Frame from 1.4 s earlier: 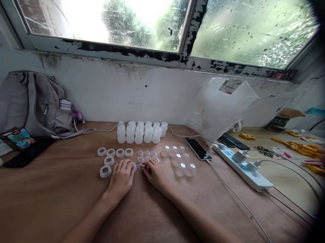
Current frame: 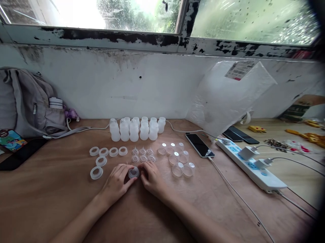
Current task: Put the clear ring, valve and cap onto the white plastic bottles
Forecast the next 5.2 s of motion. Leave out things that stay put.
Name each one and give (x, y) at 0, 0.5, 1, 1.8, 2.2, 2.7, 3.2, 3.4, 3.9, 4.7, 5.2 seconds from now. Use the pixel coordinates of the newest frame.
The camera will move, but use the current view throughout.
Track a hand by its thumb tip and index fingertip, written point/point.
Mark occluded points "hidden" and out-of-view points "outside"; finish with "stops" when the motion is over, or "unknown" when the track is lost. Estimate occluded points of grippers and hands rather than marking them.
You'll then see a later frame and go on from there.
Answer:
clear nipple valve: (140, 171) (136, 171) (136, 173) (134, 174) (134, 174) (134, 175) (134, 170) stops
left hand: (135, 177)/(136, 169) (133, 170)/(135, 169) (132, 168)/(133, 162) (132, 173)/(133, 176) (133, 170)/(134, 171) (134, 171)/(133, 174) (133, 174)/(134, 167) stops
right hand: (144, 173)/(138, 170) (140, 175)/(135, 169) (138, 172)/(136, 168) (135, 172)/(135, 173) (137, 170)/(134, 169) (136, 171)/(133, 172) stops

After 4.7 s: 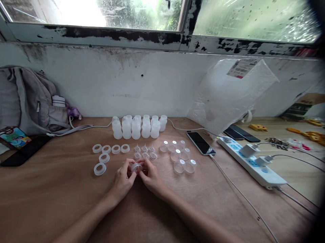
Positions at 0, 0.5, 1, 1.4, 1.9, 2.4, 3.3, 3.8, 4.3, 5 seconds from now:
clear screw ring: (136, 167) (137, 166) (136, 165) (140, 165) (143, 168) (142, 169) (143, 168) (143, 165) (149, 161) (164, 154)
clear nipple valve: (136, 168) (137, 167) (136, 167) (138, 165) (141, 168) (140, 169) (140, 168) (139, 166) (145, 162) (163, 154)
left hand: (136, 170)/(137, 165) (136, 171)/(137, 164) (135, 170)/(136, 165) (135, 167)/(139, 161) (139, 171)/(143, 167) (137, 170)/(140, 170) (134, 168)/(136, 173) (133, 168)/(134, 168) (129, 166)/(131, 166) (151, 130)/(148, 125)
right hand: (139, 170)/(136, 164) (139, 169)/(138, 164) (138, 169)/(137, 163) (142, 164)/(140, 158) (144, 161)/(141, 163) (142, 163)/(139, 167) (141, 162)/(141, 167) (143, 172)/(141, 160) (146, 166)/(150, 156) (159, 156)/(166, 148)

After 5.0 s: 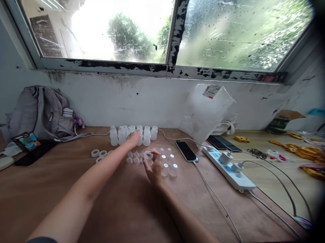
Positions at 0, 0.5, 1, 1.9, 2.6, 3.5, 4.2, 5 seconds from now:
clear screw ring: (149, 156) (151, 153) (146, 156) (135, 158) (134, 157) (135, 160) (141, 166) (138, 164)
clear nipple valve: (148, 156) (151, 152) (146, 155) (137, 155) (137, 154) (138, 157) (143, 164) (141, 162)
white plastic bottle: (139, 138) (133, 150) (129, 165) (124, 172) (126, 170) (128, 171) (133, 177) (131, 173)
left hand: (142, 137)/(140, 134) (131, 149)/(131, 151) (128, 166)/(131, 159) (126, 168)/(132, 173) (130, 170)/(133, 167) (132, 174)/(135, 169) (137, 186)/(139, 173) (133, 177)/(133, 165)
right hand: (145, 158)/(151, 151) (152, 152)/(153, 148) (145, 156)/(146, 152) (136, 161)/(135, 155) (137, 159)/(135, 155) (135, 160)/(134, 157) (134, 163)/(136, 165) (133, 159)/(134, 162)

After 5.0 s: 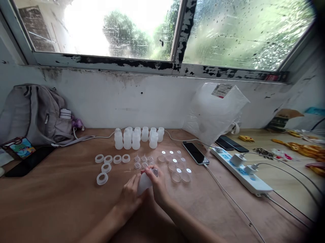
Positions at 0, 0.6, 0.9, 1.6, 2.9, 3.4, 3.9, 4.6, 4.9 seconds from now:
clear screw ring: (152, 173) (141, 159) (144, 163) (149, 170) (155, 184) (154, 184) (149, 161) (145, 133) (145, 133)
clear nipple valve: (155, 171) (143, 154) (148, 159) (154, 167) (160, 183) (159, 183) (154, 158) (145, 130) (145, 130)
white plastic bottle: (144, 183) (135, 170) (136, 172) (137, 178) (141, 188) (140, 187) (139, 167) (144, 141) (144, 141)
clear dome cap: (161, 157) (162, 157) (161, 148) (157, 166) (161, 183) (160, 183) (155, 159) (145, 129) (145, 129)
left hand: (146, 187)/(145, 173) (139, 173)/(133, 164) (140, 175)/(137, 166) (142, 178)/(140, 171) (147, 189)/(143, 181) (145, 191)/(141, 180) (136, 174)/(135, 163) (116, 170)/(115, 163) (113, 168)/(111, 161)
right hand: (146, 168)/(147, 170) (161, 154)/(160, 152) (164, 151)/(164, 145) (158, 164)/(158, 166) (162, 173)/(159, 180) (157, 176)/(157, 182) (155, 160)/(153, 154) (147, 135)/(144, 128) (146, 134)/(144, 129)

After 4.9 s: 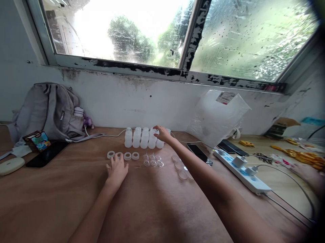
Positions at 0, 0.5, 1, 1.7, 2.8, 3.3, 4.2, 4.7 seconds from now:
clear screw ring: (110, 169) (119, 163) (152, 172) (152, 171) (152, 172) stops
clear nipple valve: (160, 163) (161, 163) (158, 169) (154, 171) (152, 175) stops
left hand: (126, 163)/(124, 157) (121, 167)/(121, 160) (156, 175)/(156, 167) (155, 174)/(154, 166) (153, 174)/(154, 169) (152, 174)/(154, 171) stops
right hand: (155, 134)/(153, 129) (162, 158)/(163, 155) (161, 170)/(159, 165) (159, 172)/(160, 165) (155, 173)/(154, 170) (155, 173)/(154, 173) (156, 170)/(154, 174) (156, 173)/(155, 174)

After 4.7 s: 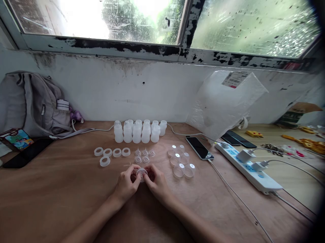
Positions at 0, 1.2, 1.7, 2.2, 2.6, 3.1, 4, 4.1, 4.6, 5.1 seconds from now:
clear screw ring: (142, 174) (140, 174) (143, 177) (138, 173) (130, 169) (131, 167) (131, 163) (132, 163) (130, 167) (135, 164)
clear nipple valve: (142, 173) (142, 171) (145, 173) (142, 172) (132, 167) (133, 166) (127, 162) (128, 162) (127, 165) (130, 162)
white plastic bottle: (155, 134) (155, 134) (155, 134) (155, 134) (155, 134) (155, 134) (146, 167) (147, 168) (144, 172) (148, 170)
left hand: (141, 174)/(143, 172) (141, 174)/(140, 170) (142, 177)/(141, 173) (143, 177)/(141, 172) (134, 170)/(135, 165) (135, 168)/(134, 164) (130, 160)/(132, 159) (129, 161)/(132, 159) (129, 159)/(131, 157) (132, 162)/(129, 154)
right hand: (144, 173)/(143, 174) (147, 166)/(144, 165) (148, 167)/(148, 171) (147, 168)/(145, 172) (155, 140)/(160, 135) (152, 138)/(157, 134) (150, 175)/(147, 162) (151, 176)/(148, 162) (145, 179)/(144, 168) (152, 163)/(148, 168)

